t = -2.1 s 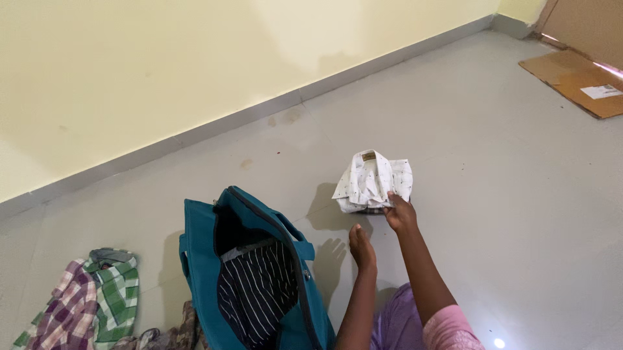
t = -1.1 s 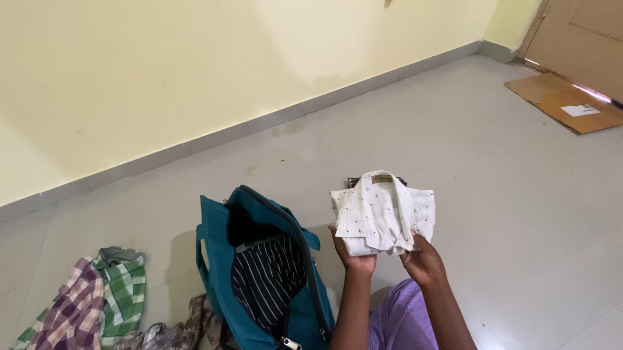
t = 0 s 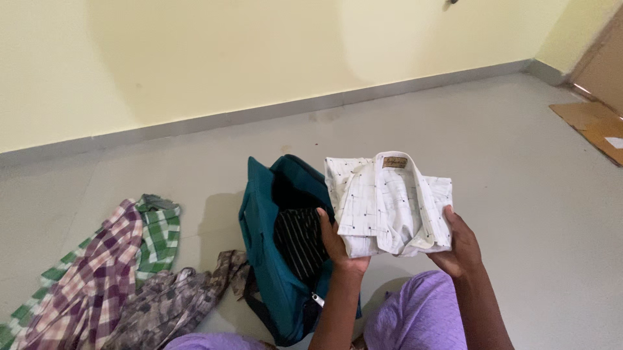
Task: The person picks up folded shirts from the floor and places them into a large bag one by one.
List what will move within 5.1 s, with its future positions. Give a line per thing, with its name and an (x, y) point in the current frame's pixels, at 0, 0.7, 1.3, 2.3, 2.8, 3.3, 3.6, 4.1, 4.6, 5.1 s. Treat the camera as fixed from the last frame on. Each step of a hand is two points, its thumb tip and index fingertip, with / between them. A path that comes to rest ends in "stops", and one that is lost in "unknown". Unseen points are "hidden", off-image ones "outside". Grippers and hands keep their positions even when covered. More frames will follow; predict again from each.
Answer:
white patterned folded shirt: (388, 206) (318, 214) (303, 220) (293, 226) (295, 225) (294, 223) (296, 225) stops
left hand: (317, 211)/(353, 189) (262, 224)/(287, 206) (268, 220)/(283, 211) (277, 225)/(262, 217) (299, 233)/(274, 223) (300, 248)/(281, 229) (305, 256)/(283, 232) (303, 255)/(286, 233) (305, 260)/(287, 234) (301, 250)/(287, 230)
right hand: (450, 206)/(426, 201) (361, 203)/(352, 204) (330, 214)/(333, 210) (311, 225)/(320, 201) (312, 229)/(329, 197) (310, 234)/(305, 217) (306, 246)/(307, 222) (308, 247)/(310, 225) (309, 251)/(310, 223) (319, 244)/(312, 224)

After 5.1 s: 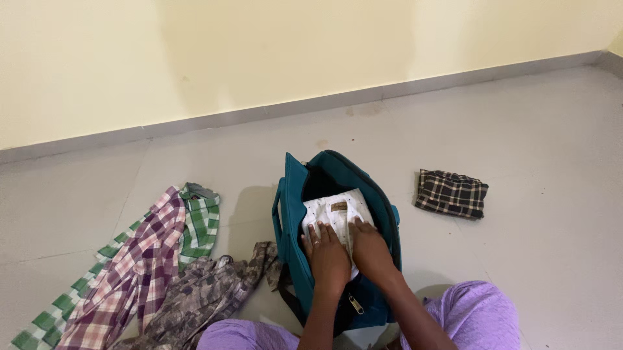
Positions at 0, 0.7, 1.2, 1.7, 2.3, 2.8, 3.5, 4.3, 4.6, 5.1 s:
white patterned folded shirt: (338, 221) (339, 222) (340, 224) (339, 223) (338, 222) (332, 227) (338, 235) stops
left hand: (339, 245)/(326, 223) (345, 257)/(330, 233) (342, 253)/(333, 229) (342, 249)/(330, 228) (351, 236)/(337, 221) (363, 231)/(356, 215) (435, 225)/(432, 211) (452, 229)/(444, 219) (443, 230)/(436, 224) (435, 230)/(429, 225)
right hand: (357, 240)/(351, 220) (353, 251)/(351, 233) (353, 252)/(353, 234) (349, 247)/(352, 226) (359, 241)/(356, 222) (376, 235)/(368, 215) (440, 227)/(434, 217) (470, 228)/(468, 223) (470, 217)/(464, 222) (461, 202)/(457, 212)

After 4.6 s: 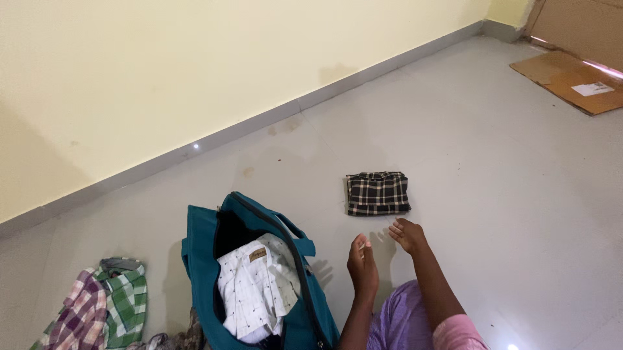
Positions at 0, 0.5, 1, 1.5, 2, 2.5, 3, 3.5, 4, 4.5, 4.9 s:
black plaid folded shirt: (378, 193) (378, 193) (376, 191) (376, 196) (370, 195) (357, 197) (341, 209) (301, 212) (239, 250) (248, 259) (249, 259)
left hand: (368, 242)/(362, 235) (361, 243)/(357, 237) (358, 245)/(354, 241) (362, 247)/(358, 241) (358, 248)/(357, 237) (350, 247)/(342, 237) (329, 251)/(325, 234) (280, 269)/(278, 245) (216, 300)/(214, 279) (237, 289)/(231, 281) (243, 285)/(234, 278)
right hand: (397, 215)/(396, 219) (388, 201)/(389, 209) (383, 199)/(386, 204) (385, 202)/(385, 202) (385, 204)/(386, 204) (380, 210)/(384, 212) (370, 223)/(373, 223) (333, 230)/(329, 221) (280, 258)/(282, 253) (282, 268)/(284, 266) (287, 268)/(290, 272)

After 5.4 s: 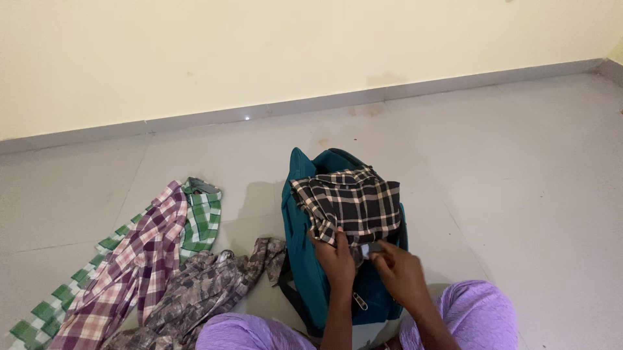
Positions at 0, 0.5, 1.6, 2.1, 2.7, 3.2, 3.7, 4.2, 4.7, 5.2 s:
black plaid folded shirt: (349, 205) (346, 204) (336, 209) (337, 214) (337, 220) (337, 220) (339, 221) (339, 223) (350, 226) (350, 226)
left hand: (338, 230)/(321, 222) (347, 234)/(326, 220) (339, 232)/(317, 215) (338, 235)/(317, 221) (342, 240)/(319, 227) (341, 234)/(319, 224) (347, 232)/(322, 218) (345, 228)/(329, 215) (336, 223)/(328, 210) (314, 227)/(287, 217)
right hand: (376, 257)/(379, 245) (358, 212)/(357, 195) (345, 225)/(342, 198) (343, 231)/(340, 209) (344, 235)/(341, 214) (344, 236)/(342, 213) (350, 234)/(352, 213) (366, 221)/(368, 205) (393, 213)/(398, 196) (390, 204)/(397, 200)

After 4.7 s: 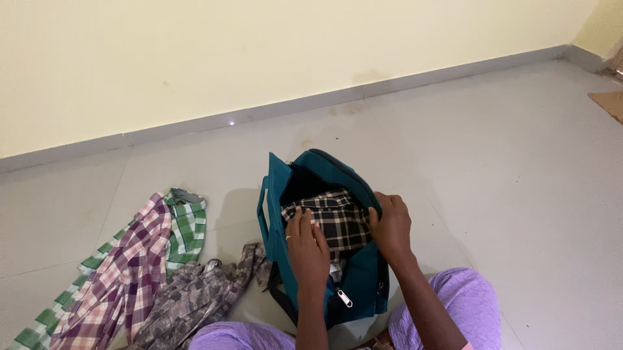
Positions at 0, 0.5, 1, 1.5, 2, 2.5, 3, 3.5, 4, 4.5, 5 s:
left hand: (317, 224)/(308, 212) (296, 229)/(269, 222) (293, 233)/(274, 222) (294, 233)/(276, 220) (295, 233)/(276, 222) (296, 233)/(277, 222) (296, 235)/(277, 224) (295, 235)/(277, 224) (296, 232)/(278, 220) (299, 231)/(283, 217) (298, 227)/(283, 213)
right hand: (372, 210)/(376, 194) (369, 202)/(377, 197) (372, 202)/(377, 201) (370, 202)/(376, 199) (372, 205)/(377, 199) (372, 205)/(378, 199) (373, 206)/(379, 200) (372, 207)/(378, 202) (374, 205)/(378, 202) (379, 201)/(383, 198) (382, 198)/(385, 195)

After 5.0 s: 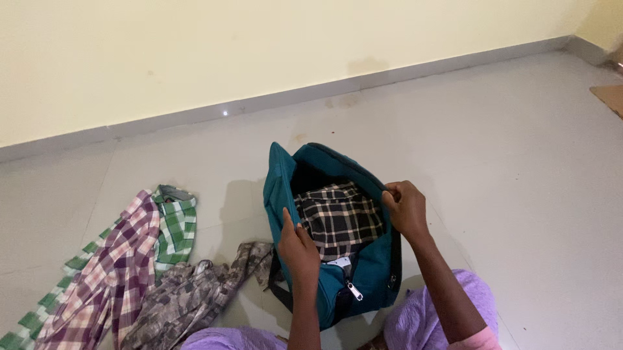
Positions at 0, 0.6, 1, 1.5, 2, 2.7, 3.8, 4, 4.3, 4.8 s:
white patterned folded shirt: (340, 262) (352, 254) (366, 249) (368, 251) (371, 248) (397, 236) (438, 242) (446, 246) (456, 246) (459, 242)
black plaid folded shirt: (339, 219) (354, 211) (368, 208) (368, 208) (370, 207) (397, 195) (444, 199) (454, 202) (466, 203) (468, 199)
teal duffel bag: (334, 233) (348, 222) (357, 220) (358, 221) (361, 220) (383, 211) (421, 209) (428, 213) (439, 212) (440, 210)
left hand: (298, 224)/(282, 209) (310, 214)/(298, 196) (335, 208)/(316, 192) (307, 231)/(303, 231) (311, 230)/(310, 236) (331, 217)/(336, 221) (370, 223)/(368, 219) (377, 225)/(373, 221) (385, 224)/(384, 218) (394, 226)/(386, 218)
right hand: (385, 193)/(388, 190) (404, 184)/(409, 181) (415, 182)/(419, 177) (415, 212)/(407, 214) (402, 224)/(397, 228) (417, 219)/(416, 216) (475, 221)/(478, 213) (480, 226)/(486, 216) (489, 230)/(499, 218) (486, 221)/(506, 201)

